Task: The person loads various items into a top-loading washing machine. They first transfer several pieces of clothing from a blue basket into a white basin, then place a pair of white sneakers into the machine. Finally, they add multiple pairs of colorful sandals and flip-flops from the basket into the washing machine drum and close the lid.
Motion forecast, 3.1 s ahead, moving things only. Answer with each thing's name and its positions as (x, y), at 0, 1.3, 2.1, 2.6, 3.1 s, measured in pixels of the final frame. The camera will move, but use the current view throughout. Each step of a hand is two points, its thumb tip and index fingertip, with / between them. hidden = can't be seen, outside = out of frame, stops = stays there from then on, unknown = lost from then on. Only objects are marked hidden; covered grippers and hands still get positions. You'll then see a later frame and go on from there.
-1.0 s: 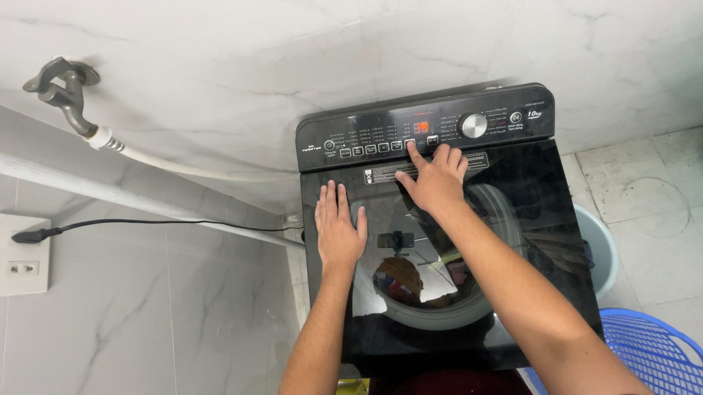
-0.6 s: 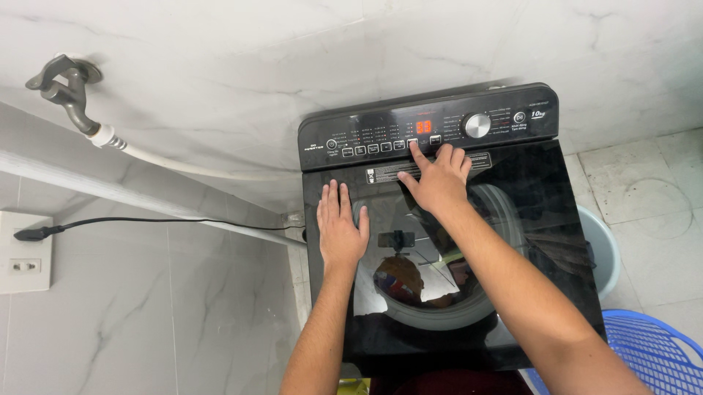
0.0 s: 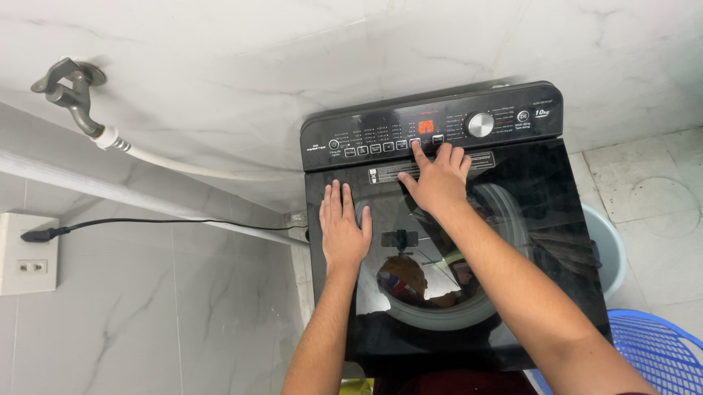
left hand: (366, 209)/(344, 185) (365, 209)/(343, 185) (361, 209)/(341, 184) (356, 216)/(337, 192) (349, 212)/(341, 199)
right hand: (401, 176)/(416, 143) (390, 175)/(402, 144) (484, 161)/(504, 155) (489, 163)/(510, 145) (659, 389)/(673, 390)

